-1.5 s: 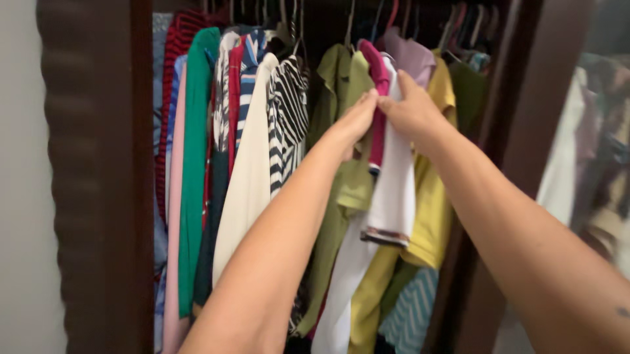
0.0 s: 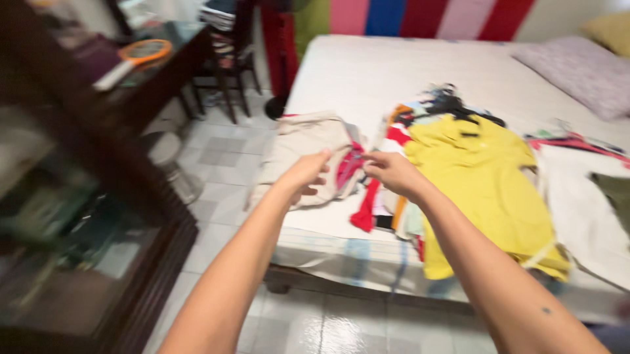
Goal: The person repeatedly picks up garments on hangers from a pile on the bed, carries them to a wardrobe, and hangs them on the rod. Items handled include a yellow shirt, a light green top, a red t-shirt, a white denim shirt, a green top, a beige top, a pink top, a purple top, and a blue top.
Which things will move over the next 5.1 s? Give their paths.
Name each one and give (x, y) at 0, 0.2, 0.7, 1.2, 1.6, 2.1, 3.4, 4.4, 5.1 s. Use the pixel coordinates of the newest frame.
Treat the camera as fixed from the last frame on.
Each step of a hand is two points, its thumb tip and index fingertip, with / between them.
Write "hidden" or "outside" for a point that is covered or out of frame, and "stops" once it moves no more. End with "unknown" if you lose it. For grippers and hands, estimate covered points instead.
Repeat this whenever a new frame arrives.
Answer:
yellow polo shirt on black hanger: (477, 192) (477, 192) (477, 192) (477, 192) (465, 187) (468, 200) (469, 204) (480, 139) (391, 131)
mint green folded pants on black hanger: hidden hidden hidden hidden (424, 132) (424, 132) (457, 145) hidden hidden
left hand: (326, 151)/(329, 160) (380, 157)/(376, 173) (426, 146)/(419, 146) (434, 137)/(426, 128) (427, 148)/(428, 146) (440, 150)/(433, 159) (428, 158)/(430, 156) (440, 86)/(432, 86) (244, 40)/(222, 26)
right hand: (364, 170)/(360, 157) (422, 179)/(419, 168) (473, 157)/(471, 153) (471, 139)/(473, 134) (464, 143)/(466, 125) (488, 155)/(488, 151) (488, 153)/(487, 152) (486, 80)/(482, 87) (363, 10)/(353, 10)

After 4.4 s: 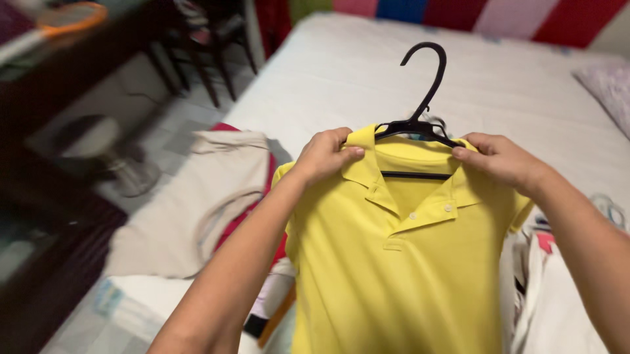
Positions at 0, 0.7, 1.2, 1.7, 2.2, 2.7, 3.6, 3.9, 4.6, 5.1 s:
yellow polo shirt on black hanger: (399, 265) outside hidden hidden hidden hidden hidden hidden hidden hidden
left hand: (361, 151)/(355, 146) outside unknown
right hand: (454, 151)/(452, 156) outside unknown

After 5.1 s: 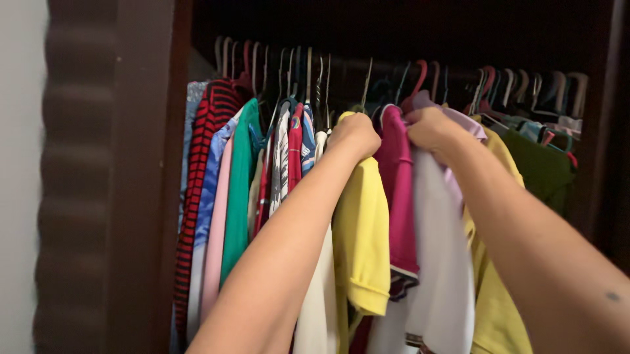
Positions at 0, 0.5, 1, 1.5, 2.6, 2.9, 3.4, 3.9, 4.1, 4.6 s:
yellow polo shirt on black hanger: (361, 226) (356, 231) (369, 294) (360, 329) stops
light olive green polo shirt: (375, 124) (370, 120) (365, 116) hidden hidden hidden hidden hidden hidden hidden
magenta polo shirt: (398, 192) (378, 144) (381, 113) (373, 122) (399, 164) stops
white polo shirt with striped cuffs: (438, 251) (396, 261) (412, 285) (367, 286) (393, 286) (379, 284) (366, 285) (363, 276) (361, 276) (349, 261)
lilac polo shirt: (463, 133) (463, 133) (441, 183) (415, 214) (451, 200) (425, 201) (408, 214) (398, 224) (395, 230) (381, 205)
mustard yellow shirt: (500, 157) (500, 157) (500, 157) (500, 157) (499, 178) (459, 196) (440, 184) (418, 181) (429, 187) (480, 250)
yellow polo shirt with ribbed cuffs: (497, 295) (497, 295) (497, 295) (497, 295) (497, 295) (497, 295) (468, 253) (430, 272) (414, 296) (431, 316)
left hand: (369, 138)/(367, 134) (370, 127)/(367, 128) (393, 154)/(398, 134) (363, 155)/(363, 150) (425, 168)/(387, 150) (388, 169)/(391, 127) (409, 157)/(395, 115) (384, 154)/(393, 119) (394, 158)/(395, 122) (424, 205)/(437, 176)
right hand: (401, 127)/(405, 113) (386, 124)/(382, 123) (459, 134)/(465, 111) (412, 119)/(414, 121) (450, 129)/(456, 121) (418, 136)/(427, 128) (463, 131)/(470, 119) (406, 133)/(412, 138) (405, 135)/(394, 145) (442, 177)/(427, 190)

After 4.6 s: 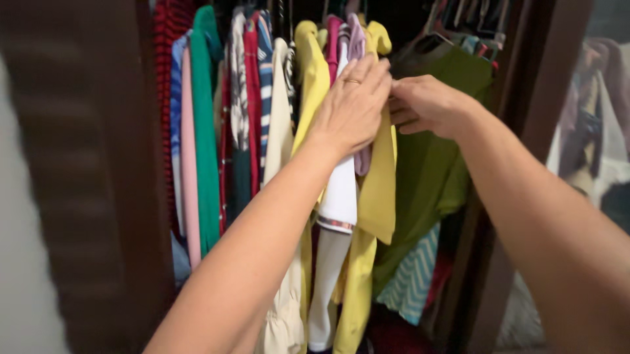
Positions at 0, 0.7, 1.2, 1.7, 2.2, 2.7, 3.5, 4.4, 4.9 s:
yellow polo shirt with ribbed cuffs: (376, 197) (358, 144) (352, 181) (363, 211) hidden hidden hidden hidden hidden
dark olive green top: (428, 172) (422, 165) (420, 172) (414, 202) hidden hidden hidden hidden hidden
left hand: (374, 108)/(385, 81) (380, 166)/(377, 159) (376, 224)/(376, 221) (458, 317)/(442, 335) outside unknown
right hand: (390, 85)/(380, 100) (436, 152)/(434, 142) (402, 261)/(400, 256) outside unknown

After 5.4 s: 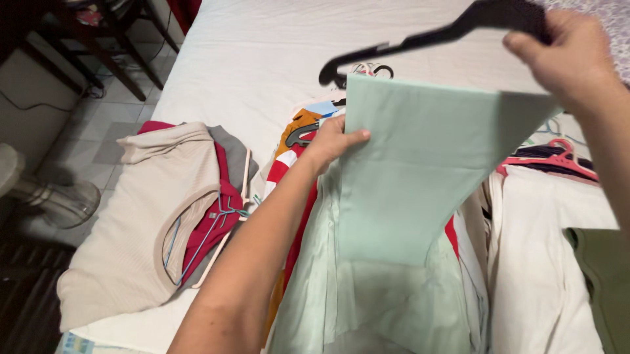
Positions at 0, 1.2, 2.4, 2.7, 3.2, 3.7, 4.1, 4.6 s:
mint green folded pants on black hanger: (413, 162) (488, 184) outside outside outside (592, 287) (561, 255) (564, 256)
left hand: (368, 135)/(369, 126) (404, 114)/(408, 108) outside outside outside (535, 191)/(535, 193) (501, 172)/(499, 171) (552, 194)/(558, 185)
right hand: (511, 39)/(522, 36) outside outside outside outside outside (586, 178)/(599, 170) outside

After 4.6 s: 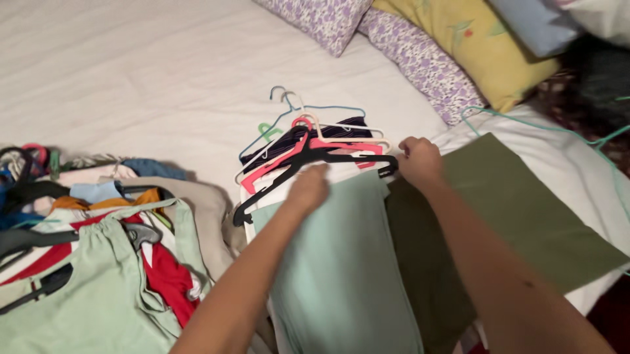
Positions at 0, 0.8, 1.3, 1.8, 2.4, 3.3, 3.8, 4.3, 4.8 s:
olive green garment on teal wire hanger: (497, 226) (497, 226) (512, 255) (556, 273) hidden outside outside hidden outside
left hand: (320, 181)/(323, 166) (414, 212)/(413, 191) (473, 252)/(472, 217) (486, 237)/(478, 197) (352, 98)/(279, 0) unknown
right hand: (397, 154)/(400, 145) (521, 184)/(563, 158) (573, 187)/(602, 185) (581, 139)/(587, 136) unknown

